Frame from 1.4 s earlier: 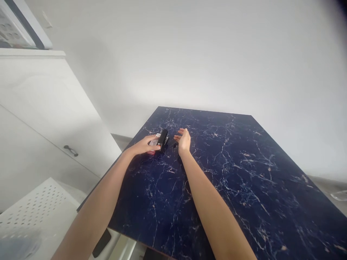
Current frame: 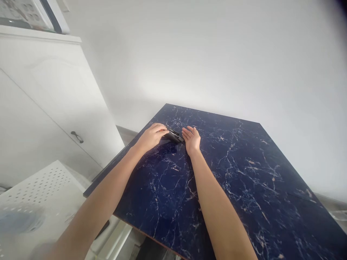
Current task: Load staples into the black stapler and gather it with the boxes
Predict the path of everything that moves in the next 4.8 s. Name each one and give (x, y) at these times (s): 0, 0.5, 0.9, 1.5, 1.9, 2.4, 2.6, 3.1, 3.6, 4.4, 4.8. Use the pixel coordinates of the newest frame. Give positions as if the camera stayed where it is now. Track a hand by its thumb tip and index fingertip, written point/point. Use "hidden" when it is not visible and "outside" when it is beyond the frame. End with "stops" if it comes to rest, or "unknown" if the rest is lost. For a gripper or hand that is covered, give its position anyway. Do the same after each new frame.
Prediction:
black stapler with orange button: (173, 136) (173, 130) (173, 128) (173, 134) (172, 134) (170, 136) (170, 136) (170, 136) (170, 136) (170, 136) (171, 133)
small white box with black and red picture: hidden hidden hidden hidden hidden (164, 131) (164, 131) (164, 131) (164, 131) (164, 131) (172, 137)
red and white staple box: hidden hidden (165, 133) hidden hidden hidden (155, 137) (146, 129) (152, 134) (156, 134) hidden
red and white staple box: hidden hidden hidden hidden hidden hidden hidden (155, 137) (161, 140) (170, 145) (170, 140)
left hand: (163, 133)/(170, 133) (163, 133)/(169, 130) (163, 130)/(166, 126) (168, 137)/(170, 132) (168, 140)/(170, 133) (158, 131)/(158, 131) (157, 140)/(155, 135) (149, 129)/(147, 126) (150, 131)/(151, 127) (158, 131)/(159, 128) (165, 132)/(167, 129)
right hand: (194, 128)/(187, 127) (190, 128)/(183, 128) (190, 128)/(184, 128) (184, 135)/(183, 129) (182, 140)/(179, 131) (181, 144)/(178, 142) (182, 146)/(177, 143) (150, 149)/(147, 147) (145, 154)/(145, 150) (172, 150)/(170, 150) (176, 149)/(175, 145)

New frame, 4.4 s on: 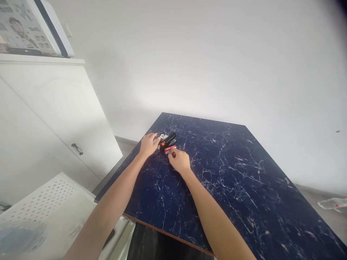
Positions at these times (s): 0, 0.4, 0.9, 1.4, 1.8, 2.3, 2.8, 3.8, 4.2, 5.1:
black stapler with orange button: (169, 141) (170, 138) (173, 143) (197, 166) (197, 166) (198, 167) stops
small white box with black and red picture: (163, 136) (171, 141) (182, 149) (196, 158) stops
red and white staple box: (157, 140) hidden hidden hidden (190, 155) stops
red and white staple box: (170, 149) (169, 145) (172, 151) (195, 173) stops
left hand: (159, 138)/(159, 135) (165, 138)/(166, 135) (172, 147)/(172, 138) (195, 173)/(199, 160) (188, 155)/(192, 153) (190, 163)/(198, 160) (187, 162)/(193, 154) (186, 161)/(192, 154) (186, 161)/(191, 154) (172, 154)/(167, 156)
right hand: (172, 153)/(171, 154) (175, 152)/(174, 149) (192, 144)/(189, 143) (224, 150)/(215, 157) (213, 170)/(210, 164) (208, 175)/(210, 176) (209, 175)/(209, 176) (214, 175)/(209, 170) (209, 176)/(210, 175) (223, 165)/(221, 167)

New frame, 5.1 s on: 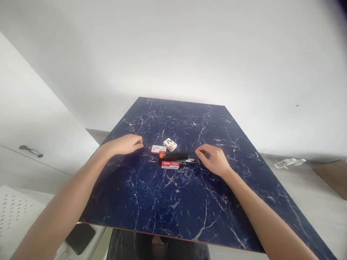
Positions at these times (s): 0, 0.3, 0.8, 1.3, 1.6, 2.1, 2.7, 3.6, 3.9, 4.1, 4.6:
strip of metal staples: hidden hidden hidden (183, 164) (198, 154) (194, 160) (193, 160) hidden hidden hidden hidden
left hand: (145, 146)/(141, 149) (169, 150)/(176, 141) (176, 169)/(183, 155) (176, 172)/(183, 160) (166, 151)/(169, 141) (167, 154)/(172, 144) (168, 155)/(174, 145) (173, 160)/(177, 153) (173, 159)/(180, 151) (173, 159)/(180, 151) (176, 174)/(185, 155)
right hand: (200, 151)/(198, 153) (196, 161)/(190, 155) (186, 173)/(181, 173) (188, 171)/(185, 173) (201, 157)/(197, 151) (199, 162)/(193, 159) (198, 161)/(193, 160) (186, 179)/(191, 175) (179, 182)/(185, 178) (177, 184)/(185, 180) (185, 164)/(190, 171)

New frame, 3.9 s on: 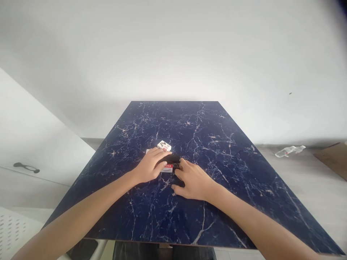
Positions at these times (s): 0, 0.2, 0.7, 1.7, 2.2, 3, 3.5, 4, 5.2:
black stapler with orange button: (171, 159) (171, 158) (176, 159) (182, 163) (182, 165) (178, 165) stops
small white box with black and red picture: (164, 146) (164, 146) (164, 146) (164, 146) (164, 146) (164, 146) (164, 146) (168, 145) (169, 154)
red and white staple box: (149, 151) (149, 151) (149, 151) (149, 151) (149, 151) (156, 160) (169, 169) stops
red and white staple box: (168, 168) (168, 168) (165, 172) (172, 178) (173, 172) (169, 171) (169, 171) (169, 171) (170, 180)
left hand: (166, 161)/(173, 153) (166, 161)/(173, 153) (170, 176)/(177, 157) (168, 185)/(176, 172) (168, 178)/(171, 168) (158, 167)/(165, 154) (170, 183)/(173, 153) (164, 153)/(169, 145) (165, 183)/(171, 150)
right hand: (174, 184)/(180, 179) (173, 186)/(181, 181) (179, 165)/(185, 171) (188, 159)/(182, 157) (189, 162)/(188, 163) (186, 165)/(184, 165) stops

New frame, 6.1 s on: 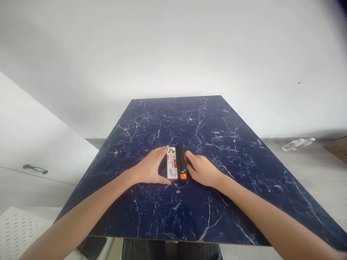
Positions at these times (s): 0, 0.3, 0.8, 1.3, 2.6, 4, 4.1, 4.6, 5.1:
black stapler with orange button: (181, 163) (181, 163) (183, 163) (183, 163) (183, 163) (189, 156) (189, 155) (223, 131) (249, 124)
small white box with black and red picture: (171, 152) (171, 152) (172, 152) (172, 152) (172, 152) (177, 148) (177, 148) (213, 131) (238, 127)
red and white staple box: (172, 168) (173, 168) (173, 168) (173, 168) (173, 168) (180, 162) (180, 161) (217, 141) (237, 138)
red and white staple box: hidden hidden hidden hidden hidden (183, 174) (184, 174) (220, 150) hidden
left hand: (170, 185)/(170, 146) (170, 185)/(171, 147) (170, 183)/(170, 148) (170, 182)/(172, 148) (171, 181)/(174, 149) (180, 178)/(179, 145) (180, 177)/(179, 145) (225, 155)/(216, 129) (249, 151)/(239, 133)
right hand: (188, 163)/(187, 163) (188, 162)/(187, 163) (205, 157)/(204, 160) (223, 206)/(213, 199) (206, 188)/(203, 187) (193, 178)/(190, 138) (193, 179)/(190, 138) (223, 136)/(226, 126) (240, 133)/(253, 124)

